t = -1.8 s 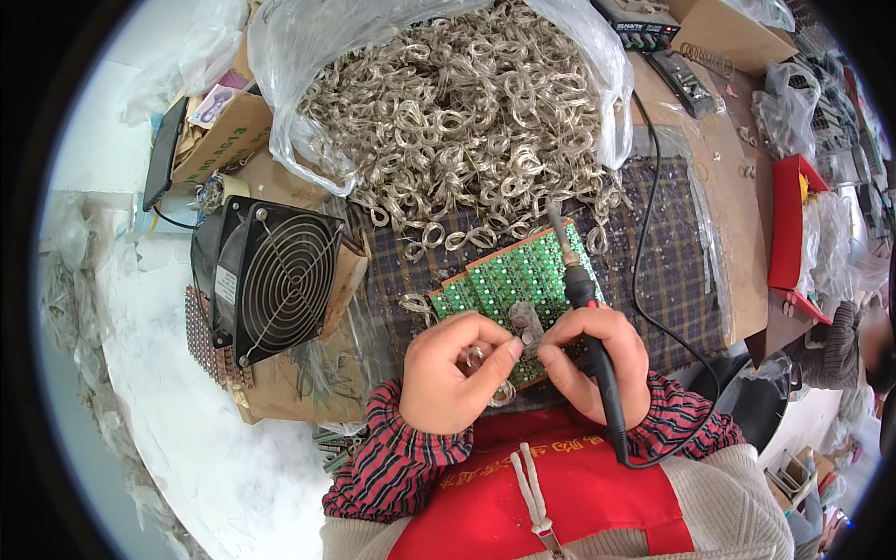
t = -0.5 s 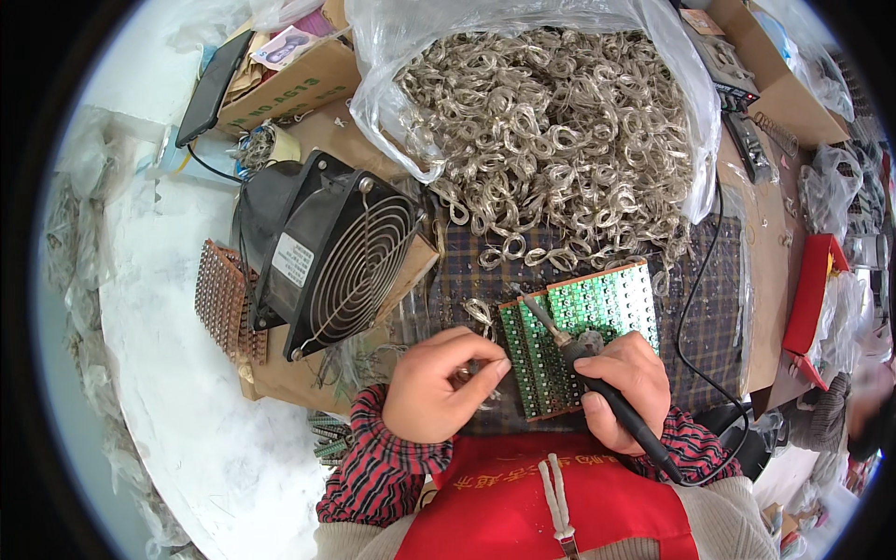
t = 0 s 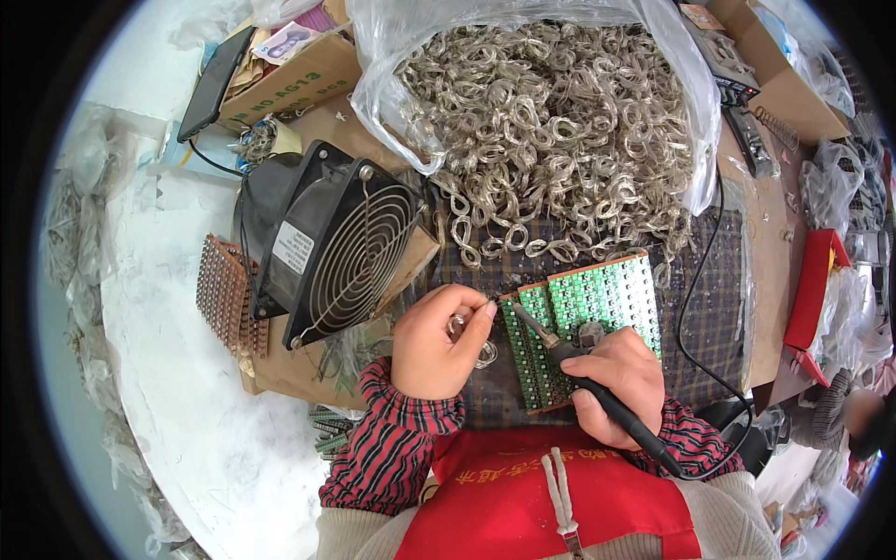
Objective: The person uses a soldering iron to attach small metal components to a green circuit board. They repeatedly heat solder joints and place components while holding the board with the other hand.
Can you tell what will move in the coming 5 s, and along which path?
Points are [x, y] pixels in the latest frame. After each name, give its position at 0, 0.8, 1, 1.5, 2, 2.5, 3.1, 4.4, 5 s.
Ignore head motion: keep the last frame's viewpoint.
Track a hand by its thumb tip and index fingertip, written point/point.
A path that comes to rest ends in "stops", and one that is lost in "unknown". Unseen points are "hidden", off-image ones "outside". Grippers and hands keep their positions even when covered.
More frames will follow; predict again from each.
black soldering iron: [574, 364] [567, 365] [573, 364] [566, 361] [562, 360] [573, 361] [656, 338] [681, 314] [709, 314]
small coiled silver wire: hidden hidden hidden hidden hidden hidden [473, 263] [573, 355] [548, 360]
left hand: [487, 311]/[480, 310] [492, 311]/[485, 313] [492, 313]/[486, 313] [493, 310]/[485, 311] [491, 312]/[485, 310] [487, 313]/[484, 311] [478, 270]/[477, 266] [573, 355]/[563, 334] [572, 357]/[566, 353]
right hand: [571, 391]/[570, 366] [566, 391]/[561, 369] [570, 388]/[568, 365] [568, 390]/[562, 365] [564, 390]/[555, 363] [571, 392]/[568, 364] [628, 384]/[638, 346] [607, 356]/[646, 340] [640, 350]/[671, 328]

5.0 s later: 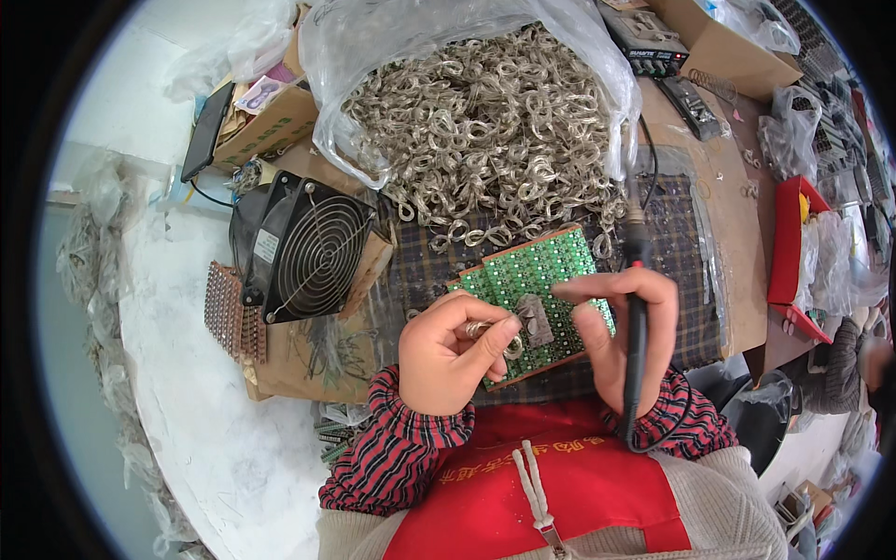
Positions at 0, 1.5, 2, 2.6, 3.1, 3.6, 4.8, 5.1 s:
black soldering iron: [637, 266] [614, 290] [606, 292] [598, 288] [607, 289] [568, 318] [512, 354] [511, 350]
small coiled silver wire: [493, 335] [493, 333] [491, 330] [497, 343] [496, 335] [433, 337] [433, 319] [434, 318]
left hand: [514, 329]/[510, 328] [515, 330]/[506, 331] [518, 328]/[506, 331] [527, 331]/[516, 332] [520, 329]/[506, 334] [460, 325]/[451, 331] [449, 306]/[442, 312] [450, 306]/[441, 312]
right hand: [571, 312]/[597, 285] [560, 330]/[579, 307] [552, 337]/[573, 314] [543, 335]/[566, 309] [549, 333]/[571, 310] [551, 414]/[545, 330] [518, 378]/[501, 362] [517, 374]/[501, 359]

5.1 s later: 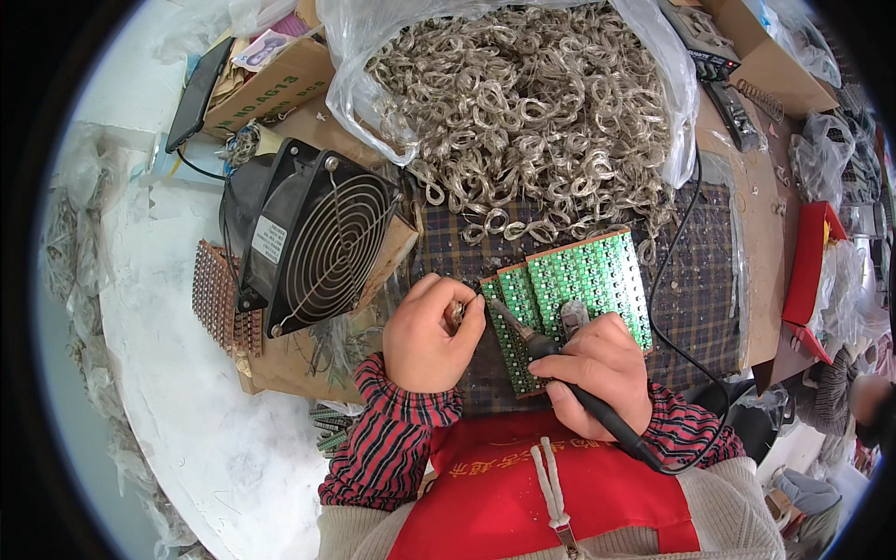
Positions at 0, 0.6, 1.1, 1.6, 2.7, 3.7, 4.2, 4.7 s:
black soldering iron: [549, 358] [545, 356] [585, 352] [661, 280] [689, 264] [570, 226] [598, 214] [630, 303]
small coiled silver wire: hidden hidden hidden [502, 226] [517, 317] hidden hidden [512, 342]
left hand: [475, 301]/[465, 308] [477, 309]/[467, 306] [471, 299]/[462, 288] [509, 234]/[507, 217] [561, 314]/[555, 313] [486, 269]/[477, 255] [491, 270]/[482, 257] [543, 339]/[540, 334]
right hand: [552, 383]/[540, 370] [549, 384]/[536, 371] [576, 385]/[569, 367] [620, 334]/[627, 287] [617, 311]/[654, 280] [529, 303]/[516, 276] [551, 290]/[558, 250] [572, 344]/[594, 328]

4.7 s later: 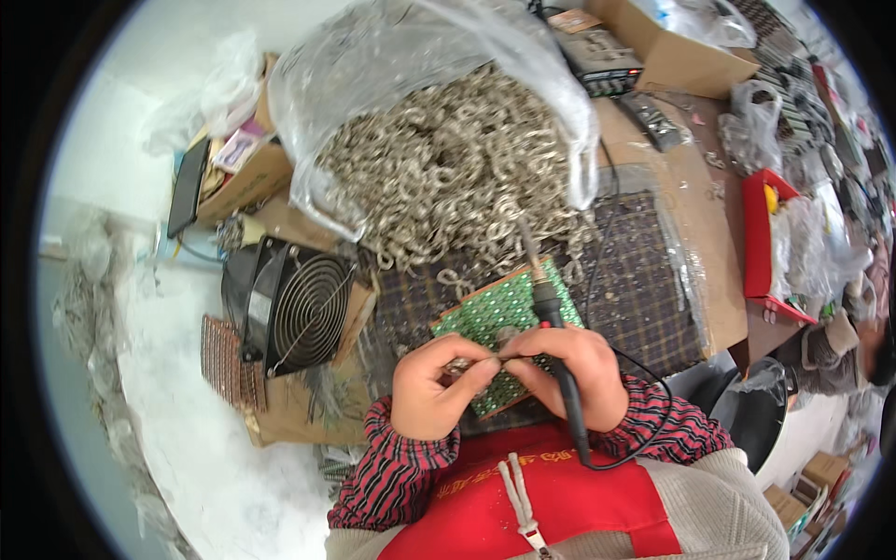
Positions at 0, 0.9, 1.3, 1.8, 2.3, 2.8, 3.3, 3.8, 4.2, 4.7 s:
black soldering iron: [552, 319] [526, 353] [498, 385] [501, 384] [500, 381] [497, 381] stops
small coiled silver wire: [459, 370] [417, 384] [419, 369] stops
left hand: [490, 365]/[488, 361] [442, 369]/[437, 368] [439, 355]/[433, 350] stops
right hand: [511, 364]/[517, 346] [525, 404]/[514, 364] [507, 408]/[492, 392] [510, 408]/[495, 392] [509, 405]/[494, 388] [507, 404]/[490, 389] [505, 402]/[493, 383] stops

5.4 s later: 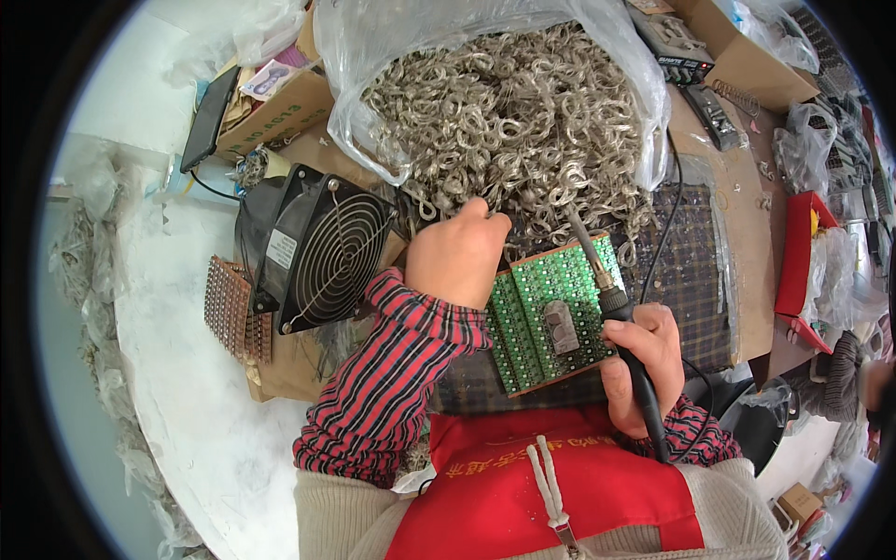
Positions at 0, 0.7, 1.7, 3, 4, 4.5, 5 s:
black soldering iron: [619, 316] [627, 224] [629, 288] [542, 368] [539, 365] [564, 362] [634, 312]
small coiled silver wire: [504, 238] [548, 249] [512, 349] [453, 339] [461, 343] [455, 338] hidden
left hand: [489, 250]/[488, 233] [556, 263]/[555, 240] [538, 331]/[528, 330] [475, 330]/[469, 327] [473, 337]/[466, 333] [468, 340]/[460, 330] [496, 219]/[480, 219]
right hand: [594, 364]/[601, 322] [580, 252]/[602, 222] [577, 330]/[602, 309] [543, 395]/[535, 377] [542, 391]/[532, 373] [562, 392]/[558, 366] [608, 355]/[614, 320]

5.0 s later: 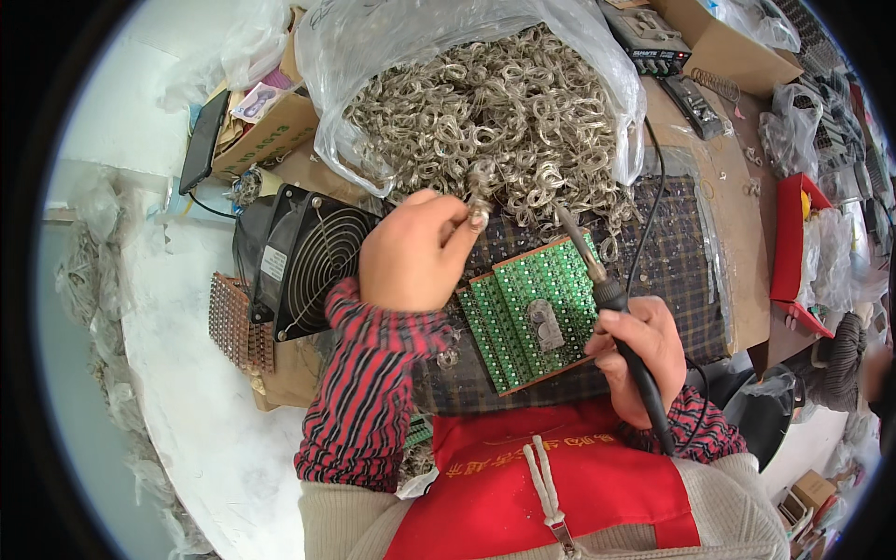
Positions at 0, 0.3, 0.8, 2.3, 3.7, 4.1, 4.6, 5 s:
black soldering iron: [613, 307] [612, 208] [647, 197] [619, 268] [532, 376] stops
small coiled silver wire: [477, 213] [544, 241] [545, 223] [528, 319] [447, 349] stops
left hand: [478, 224]/[462, 225] [518, 265]/[512, 256] [551, 251]/[527, 203] [543, 320]/[536, 305] [466, 339]/[461, 334] stops
right hand: [591, 350]/[591, 315] [547, 272]/[570, 213] [576, 229]/[611, 191] [561, 316]/[594, 285] [531, 403]/[521, 385] [533, 399]/[524, 383] [536, 397]/[528, 383] [536, 395]/[531, 378]

